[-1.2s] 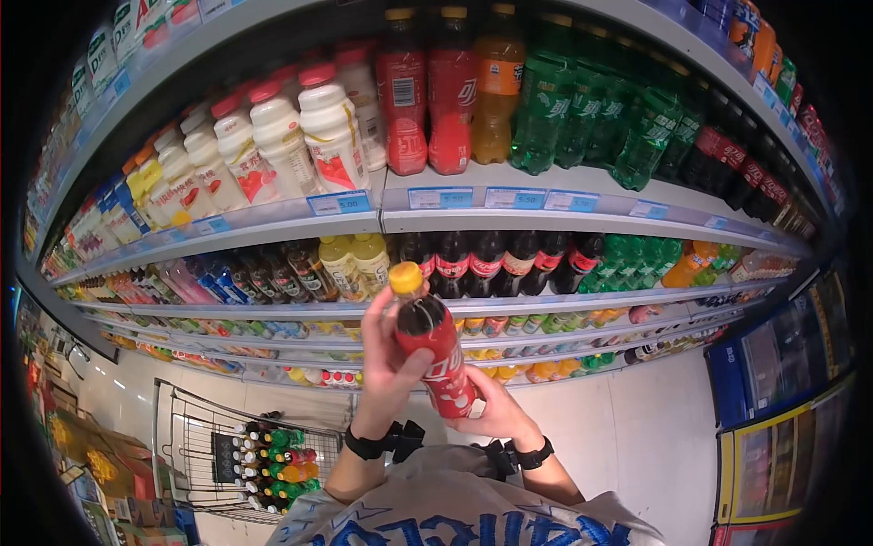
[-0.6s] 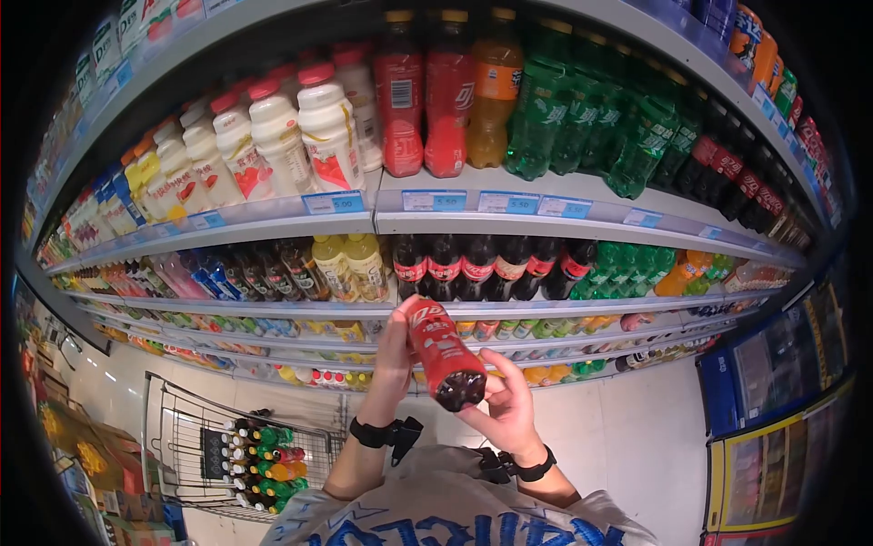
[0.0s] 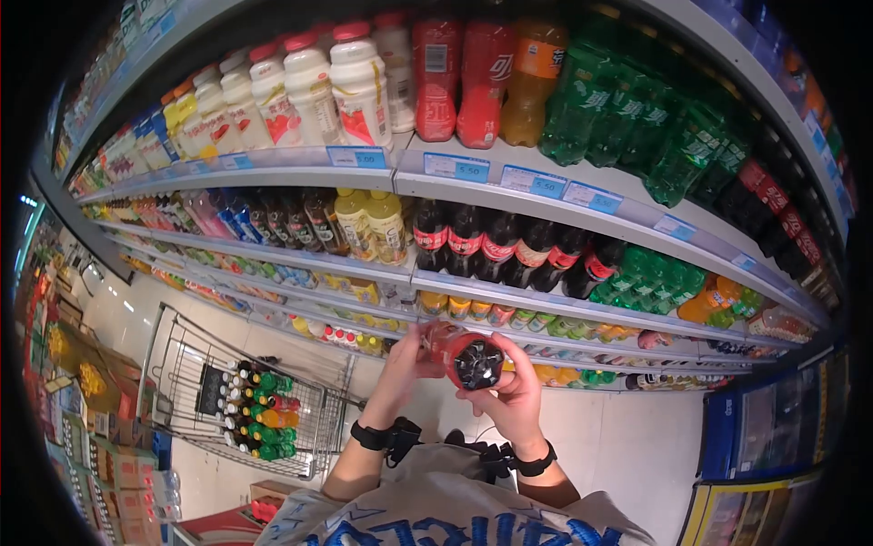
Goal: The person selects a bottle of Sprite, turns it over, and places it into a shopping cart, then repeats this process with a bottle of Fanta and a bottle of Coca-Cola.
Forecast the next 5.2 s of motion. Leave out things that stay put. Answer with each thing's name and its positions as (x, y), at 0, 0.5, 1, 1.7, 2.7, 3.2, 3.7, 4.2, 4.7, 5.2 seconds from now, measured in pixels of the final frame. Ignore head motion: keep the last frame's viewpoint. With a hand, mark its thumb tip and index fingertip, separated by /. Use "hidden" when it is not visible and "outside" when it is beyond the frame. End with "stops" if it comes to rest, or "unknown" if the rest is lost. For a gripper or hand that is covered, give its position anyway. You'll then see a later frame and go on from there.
red Coca-Cola bottle with yellow cap: (457, 354) (370, 386) (259, 468) (222, 465) (277, 398) (282, 395) stops
left hand: (411, 323)/(438, 320) (300, 386)/(309, 359) (198, 465)/(196, 444) (215, 470)/(205, 459) (263, 394)/(257, 395) (264, 390)/(265, 395) (261, 383)/(262, 388) (263, 384)/(269, 388) (263, 387)/(270, 390) (257, 408)/(264, 410)
right hand: (468, 397)/(495, 335) (433, 431)/(420, 376) (287, 489)/(282, 467) (239, 449)/(243, 460) (275, 389)/(275, 401) (279, 383)/(282, 395) (283, 380)/(282, 390) (278, 375)/(280, 390) (283, 373)/(288, 393) (275, 392)/(292, 404)

